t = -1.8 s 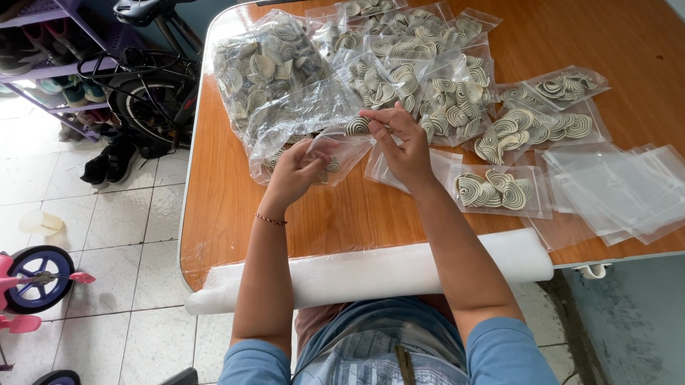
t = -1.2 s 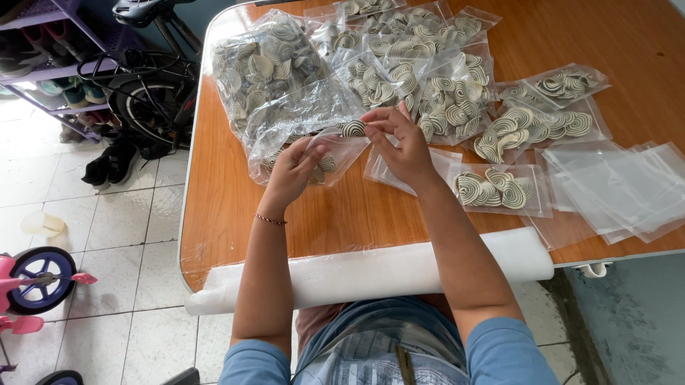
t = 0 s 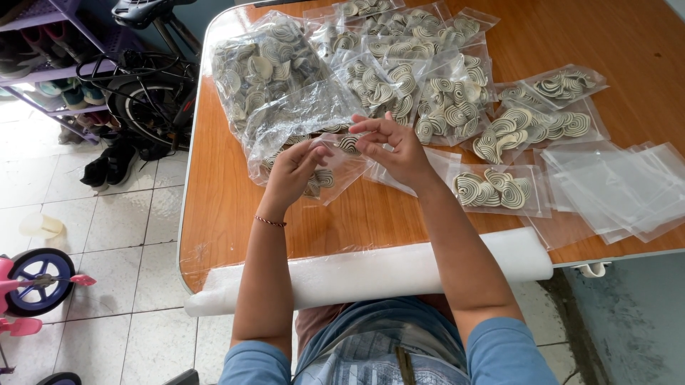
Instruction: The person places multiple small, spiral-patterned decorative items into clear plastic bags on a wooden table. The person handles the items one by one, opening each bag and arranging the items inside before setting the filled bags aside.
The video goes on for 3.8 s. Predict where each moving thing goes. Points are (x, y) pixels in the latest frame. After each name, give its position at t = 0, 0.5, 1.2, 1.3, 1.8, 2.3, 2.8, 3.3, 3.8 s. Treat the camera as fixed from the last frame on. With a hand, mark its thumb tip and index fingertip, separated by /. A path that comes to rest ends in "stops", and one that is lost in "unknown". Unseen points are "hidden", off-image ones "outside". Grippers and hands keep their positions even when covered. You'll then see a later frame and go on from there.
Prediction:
small clear zip bag: (333, 166) (331, 166) (333, 165) (332, 165) (338, 189) (339, 182) (339, 176) (341, 174) (328, 147)
round spiral-patterned piece: (349, 142) (341, 149) (338, 163) (339, 163) (344, 189) (349, 173) (344, 162) (345, 174) hidden
left hand: (329, 148)/(333, 156) (324, 150)/(332, 147) (318, 142)/(327, 135) (318, 142)/(327, 135) (329, 159)/(337, 147) (334, 177)/(337, 156) (344, 177)/(346, 159) (348, 168)/(351, 152) (352, 158)/(331, 118)
right hand: (357, 144)/(353, 136) (349, 151)/(347, 141) (343, 156)/(357, 156) (345, 155)/(354, 156) (361, 150)/(339, 173) (355, 170)/(361, 169) (354, 158)/(357, 153) (352, 156)/(349, 156) (355, 143)/(346, 118)

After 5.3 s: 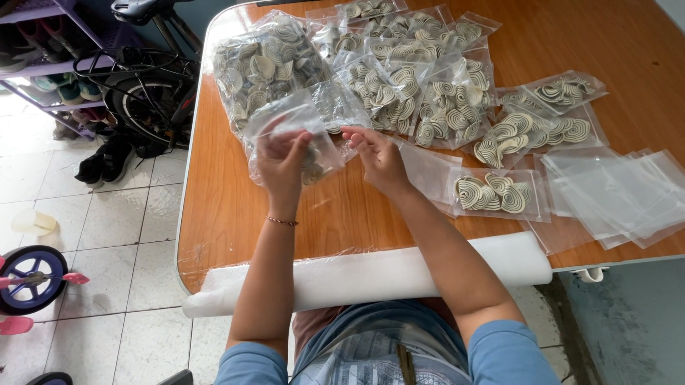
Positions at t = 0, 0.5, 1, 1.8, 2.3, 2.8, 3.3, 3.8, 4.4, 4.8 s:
small clear zip bag: (299, 139) (257, 135) (258, 135) (268, 137) (289, 141) (320, 152) (340, 164) stops
round spiral-patterned piece: hidden hidden hidden hidden (337, 155) (368, 122) (366, 130) (353, 140) (353, 142) (340, 143)
left hand: (314, 137)/(284, 120) (275, 125)/(240, 116) (275, 124)/(243, 116) (285, 126)/(255, 116) (307, 137)/(284, 121) (335, 158)/(317, 137) (352, 171)/(343, 141) stops
right hand: (355, 138)/(344, 130) (328, 170)/(324, 159) (323, 172)/(323, 157) (314, 163)/(317, 156) (338, 164)/(335, 152) (362, 133)/(369, 118) (362, 133)/(373, 124) (356, 137)/(359, 131) (360, 141)/(361, 134) (353, 145)/(354, 145)

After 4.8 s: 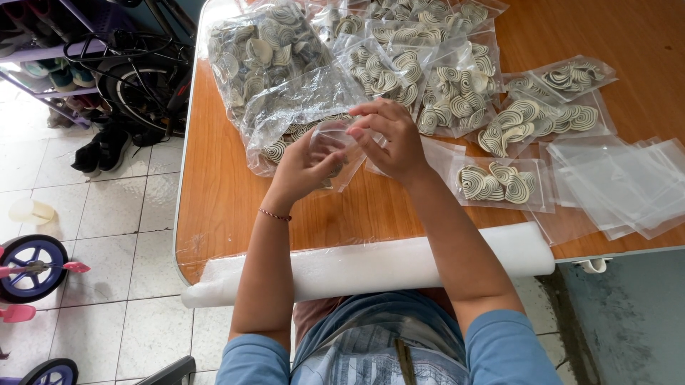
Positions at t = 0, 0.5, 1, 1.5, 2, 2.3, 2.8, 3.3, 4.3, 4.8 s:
small clear zip bag: (337, 153) (327, 133) (329, 128) (320, 128) (325, 120) (320, 120) (334, 127) (323, 123) (318, 113) (229, 102)
round spiral-patterned piece: (337, 129) (320, 130) (320, 125) (318, 122) (322, 121) (321, 117) (341, 142) (338, 141) (325, 128) (256, 116)
left hand: (348, 159)/(344, 128) (316, 135)/(311, 97) (346, 154)/(328, 107) (327, 131)/(317, 111) (319, 138)/(308, 102) (313, 129)/(308, 111) (319, 140)/(329, 108) (326, 138)/(323, 112) (320, 134)/(319, 110) (258, 126)/(240, 99)
right hand: (351, 131)/(352, 131) (336, 133)/(329, 123) (330, 130)/(333, 120) (338, 135)/(335, 121) (347, 121)/(340, 113) (342, 124)/(332, 119) (348, 119)/(345, 116) (343, 125)/(337, 118) (341, 138)/(338, 116) (354, 125)/(347, 114)

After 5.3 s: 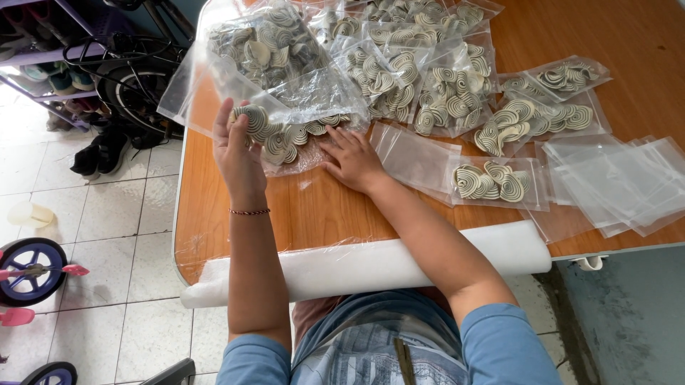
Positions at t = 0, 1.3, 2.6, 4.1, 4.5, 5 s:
small clear zip bag: (225, 105) (233, 115) (237, 117) (332, 125) stops
round spiral-patterned piece: (249, 120) (254, 135) (258, 135) hidden hidden hidden
left hand: (246, 119)/(230, 102) (232, 118)/(234, 110) (239, 118)/(238, 108) (257, 155)/(247, 89) (283, 165)/(277, 110) (328, 184)/(339, 143)
right hand: (321, 165)/(320, 146) (297, 153)/(296, 144) (313, 148)/(308, 139) (364, 102)/(359, 99) stops

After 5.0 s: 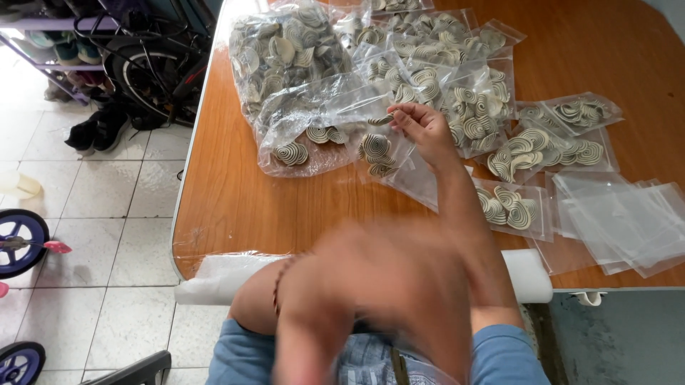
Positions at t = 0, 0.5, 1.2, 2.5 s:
small clear zip bag: (364, 130) (364, 130) (375, 136) (370, 151)
curved spiral-patterned piece: (380, 120) (382, 119) (383, 120) (418, 98)
left hand: (405, 191)/(409, 152) (346, 114)/(343, 85) (348, 116)/(347, 112) (350, 123)/(354, 122)
right hand: (395, 110)/(390, 107) (397, 109)/(393, 106) (398, 110)/(393, 107) (434, 94)/(425, 89)

